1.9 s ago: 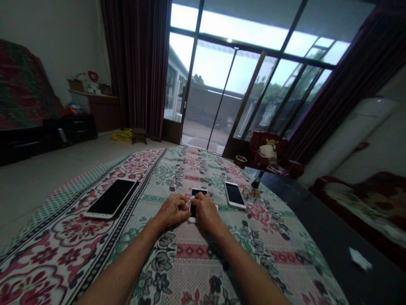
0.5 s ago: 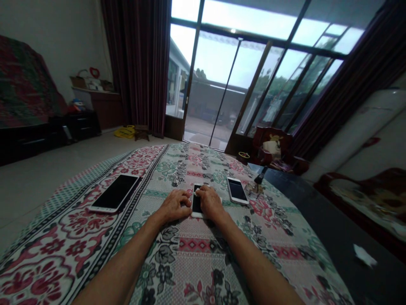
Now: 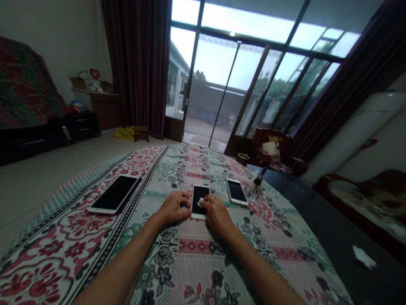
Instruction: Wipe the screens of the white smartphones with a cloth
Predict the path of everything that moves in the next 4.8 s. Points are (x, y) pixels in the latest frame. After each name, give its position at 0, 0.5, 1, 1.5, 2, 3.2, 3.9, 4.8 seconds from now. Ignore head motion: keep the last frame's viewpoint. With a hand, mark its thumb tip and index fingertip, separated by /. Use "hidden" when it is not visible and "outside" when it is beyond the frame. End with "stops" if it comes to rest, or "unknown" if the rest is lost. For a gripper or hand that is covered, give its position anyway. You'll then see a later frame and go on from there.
right hand: (207, 207)/(199, 206) (207, 200)/(200, 199) (212, 205)/(204, 203) (213, 206)/(205, 204) (212, 205)/(206, 205) (211, 216)/(203, 213) (206, 212)/(198, 209) (199, 214)/(194, 212)

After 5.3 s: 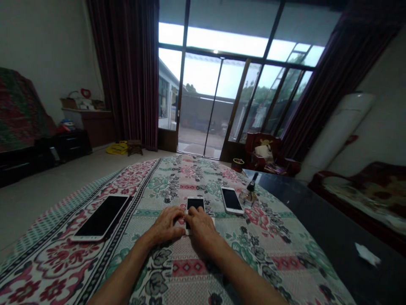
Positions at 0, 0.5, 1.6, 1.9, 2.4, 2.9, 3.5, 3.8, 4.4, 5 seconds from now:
small white wiping cloth: (187, 213) hidden (188, 224) (195, 222) (188, 229) (197, 226) (198, 219) (199, 225) (201, 221) (202, 232)
left hand: (182, 232)/(186, 219) (181, 232)/(186, 214) (182, 234)/(187, 212) stops
right hand: (188, 228)/(184, 220) (189, 234)/(185, 235) (194, 234)/(189, 235) (201, 231)/(195, 232) (193, 239)/(187, 239) (201, 235)/(197, 239) (205, 227)/(196, 225) (205, 234)/(199, 238) (208, 227)/(200, 229) (212, 235)/(206, 242)

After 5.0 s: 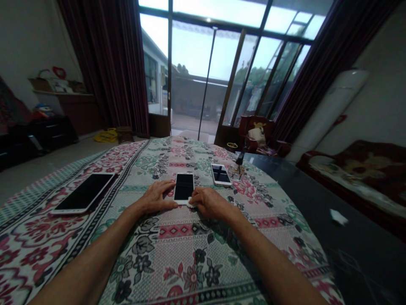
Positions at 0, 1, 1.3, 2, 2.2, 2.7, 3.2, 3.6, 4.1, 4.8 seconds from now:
small white wiping cloth: (190, 202) (187, 194) (190, 189) (189, 178) (188, 175) (185, 175) (186, 172) (184, 174) (183, 174) hidden
left hand: (176, 204)/(177, 185) (174, 200)/(178, 187) (174, 200)/(179, 187) (176, 200)/(179, 188) (176, 200)/(179, 187) (177, 198)/(179, 191) stops
right hand: (199, 203)/(194, 209) (193, 199)/(188, 202) (196, 195)/(188, 194) (193, 183)/(187, 184) (192, 180)/(187, 181) (187, 175)/(187, 180) (187, 171)/(187, 174) (186, 173)/(187, 178) stops

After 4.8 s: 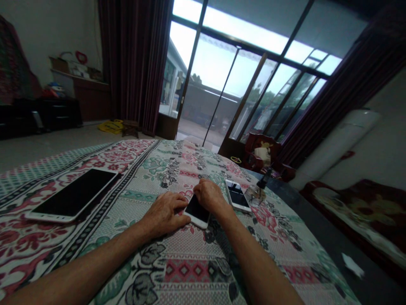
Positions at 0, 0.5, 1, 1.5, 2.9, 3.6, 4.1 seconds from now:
left hand: (187, 217)/(189, 210) (186, 218)/(189, 211) (185, 215)/(189, 209) (185, 216)/(188, 210) (180, 214)/(183, 214) (179, 211)/(184, 215) (177, 206)/(186, 208)
right hand: (198, 189)/(197, 194) (197, 198)/(195, 201) (198, 190)/(196, 193) (197, 196)/(194, 199) (193, 201)/(190, 204) (186, 214)/(187, 220) (189, 209)/(190, 216)

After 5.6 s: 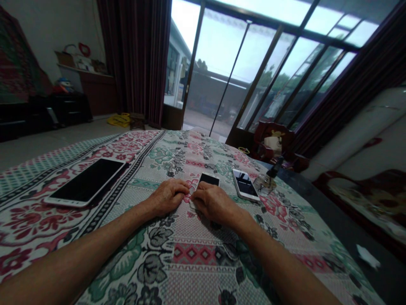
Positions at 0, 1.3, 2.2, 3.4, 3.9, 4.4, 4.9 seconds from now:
left hand: (182, 194)/(191, 197) (187, 198)/(196, 200) stops
right hand: (195, 200)/(198, 206) (202, 206)/(203, 213) (209, 209)/(210, 218) (204, 207)/(208, 216) (220, 210)/(216, 216) (209, 207)/(210, 215) (221, 210)/(217, 215)

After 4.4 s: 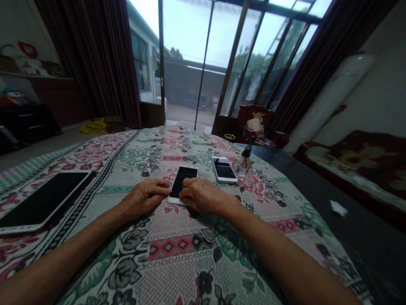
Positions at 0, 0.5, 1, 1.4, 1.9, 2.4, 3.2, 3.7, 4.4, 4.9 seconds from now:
small white wiping cloth: hidden hidden hidden (195, 183) (186, 191) (190, 182) (192, 179) (190, 194) (190, 189) (194, 176)
right hand: (185, 199)/(187, 206) (197, 199)/(194, 204) (197, 194)/(196, 198) (198, 184)/(197, 187) (193, 200)/(188, 201) (196, 185)/(195, 194) (198, 182)/(196, 189) (197, 195)/(195, 201) (199, 191)/(198, 199) (199, 178)/(197, 183)

